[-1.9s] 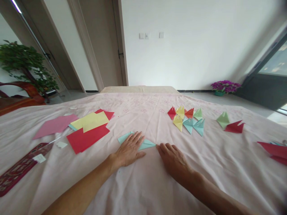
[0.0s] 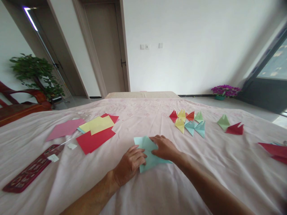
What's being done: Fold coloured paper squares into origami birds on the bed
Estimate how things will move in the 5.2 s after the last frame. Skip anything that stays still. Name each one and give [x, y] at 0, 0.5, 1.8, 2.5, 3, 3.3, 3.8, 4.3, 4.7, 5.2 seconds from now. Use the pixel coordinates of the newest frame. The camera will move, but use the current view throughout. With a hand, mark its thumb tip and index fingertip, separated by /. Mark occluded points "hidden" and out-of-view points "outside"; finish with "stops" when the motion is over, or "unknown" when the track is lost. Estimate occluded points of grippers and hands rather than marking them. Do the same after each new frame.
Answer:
light blue origami paper sheet: [149, 153] [151, 153] [149, 155] [162, 155] [161, 157] [159, 158] stops
left hand: [143, 160]/[145, 165] [141, 159]/[145, 166] [140, 139]/[139, 139] [146, 147]/[150, 143] [149, 153]/[152, 146] [148, 152]/[150, 144] [146, 151]/[147, 142] [145, 148]/[147, 141] [145, 148]/[147, 141] [145, 147]/[149, 139]
right hand: [154, 149]/[149, 139] [162, 147]/[157, 138] [161, 150]/[164, 133] [170, 147]/[167, 142] [167, 142]/[163, 141] [168, 150]/[159, 145] [166, 152]/[156, 149] [166, 153]/[158, 152] [164, 152]/[159, 152] [164, 152]/[158, 152]

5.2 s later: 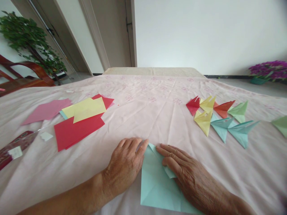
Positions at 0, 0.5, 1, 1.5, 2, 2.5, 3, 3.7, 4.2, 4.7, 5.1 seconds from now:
light blue origami paper sheet: [159, 180] [168, 181] [167, 180] [167, 181] [167, 181] [164, 180] [159, 180] [160, 185] [165, 182] [170, 187] [162, 183]
left hand: [141, 154]/[149, 141] [145, 155]/[150, 143] [143, 155]/[150, 144] [143, 155]/[150, 144] [143, 154]/[149, 144] [144, 153]/[148, 144] [146, 155]/[147, 147] [161, 179]/[162, 152] [153, 175]/[152, 146] [136, 177]/[138, 156] [138, 184]/[138, 149]
right hand: [172, 170]/[162, 167] [189, 162]/[170, 156] [186, 164]/[169, 157] [182, 168]/[169, 160] [179, 173]/[171, 165] [181, 178]/[177, 176] [175, 170]/[161, 155] [174, 171]/[161, 161] [197, 187]/[180, 161] [214, 179]/[197, 167] [183, 194]/[173, 175]

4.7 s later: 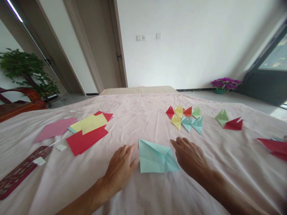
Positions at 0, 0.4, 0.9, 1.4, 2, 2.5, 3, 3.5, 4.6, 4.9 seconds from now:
light blue origami paper sheet: [156, 158] [152, 158] [159, 152] [143, 155] [138, 138] [140, 136] [140, 137] [140, 139] stops
left hand: [136, 156]/[136, 145] [138, 161]/[136, 141] [141, 156]/[138, 142] [135, 146]/[138, 132] [137, 129]/[140, 128] [141, 130]/[143, 129] [140, 134]/[145, 133] [137, 135]/[141, 136] [139, 134]/[146, 134] [139, 134]/[145, 135]
right hand: [178, 148]/[171, 146] [164, 160]/[159, 154] [172, 134]/[166, 132] [158, 170]/[151, 171] [154, 146]/[148, 141] [155, 145]/[151, 141] [156, 146]/[151, 140] stops

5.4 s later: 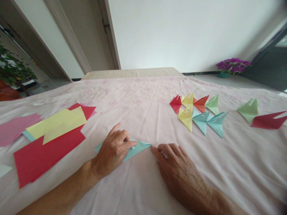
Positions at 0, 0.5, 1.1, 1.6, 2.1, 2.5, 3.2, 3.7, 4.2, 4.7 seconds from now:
light blue origami paper sheet: [130, 150] [130, 150] [126, 146] [129, 147] [129, 147] [126, 143] stops
left hand: [127, 142]/[138, 143] [132, 142]/[137, 143] [136, 139]/[137, 141] [131, 133]/[136, 133] [133, 138]/[139, 135] [135, 141]/[141, 140] [135, 143]/[143, 140] [136, 143]/[146, 142] stops
right hand: [161, 164]/[152, 152] [156, 160]/[149, 152] [158, 160]/[151, 155] [158, 161]/[152, 155] [157, 161]/[152, 155] [158, 162]/[153, 157] [160, 163]/[153, 155] [160, 161]/[153, 155] [162, 162]/[154, 154] [158, 157]/[151, 148]

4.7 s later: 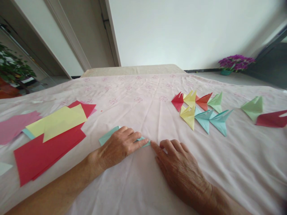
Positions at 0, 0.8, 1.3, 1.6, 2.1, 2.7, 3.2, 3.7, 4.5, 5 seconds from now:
left hand: [138, 142]/[148, 141] [123, 132]/[128, 134] [121, 126]/[123, 130] [120, 129]/[126, 131] [120, 133]/[128, 133] [121, 137]/[126, 135] [118, 139]/[123, 138] [122, 143]/[122, 144] [128, 150]/[123, 138] [127, 147]/[127, 134]

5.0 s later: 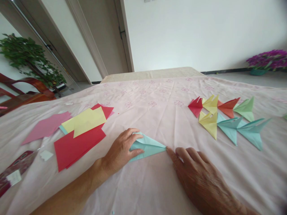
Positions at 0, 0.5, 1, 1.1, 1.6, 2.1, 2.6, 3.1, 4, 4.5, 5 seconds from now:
light blue origami paper sheet: [143, 146] [143, 146] [143, 146] [143, 146] [144, 148] [140, 143] [139, 143] [137, 144] [139, 149] [143, 151] [136, 145]
left hand: [143, 150]/[143, 138] [140, 149]/[140, 143] [140, 148]/[138, 143] [140, 147]/[137, 143] [140, 145]/[153, 142] [141, 151]/[154, 145] [156, 169]/[160, 147] [156, 170]/[159, 148] [147, 170]/[147, 146] [145, 151]/[141, 133] [155, 154]/[152, 135]
right hand: [183, 165]/[170, 153] [183, 166]/[170, 154] [182, 165]/[170, 153] [181, 165]/[170, 153] [182, 166]/[170, 153] [187, 166]/[173, 158] [179, 166]/[169, 156] [186, 164]/[173, 159] [167, 171]/[166, 148] stops

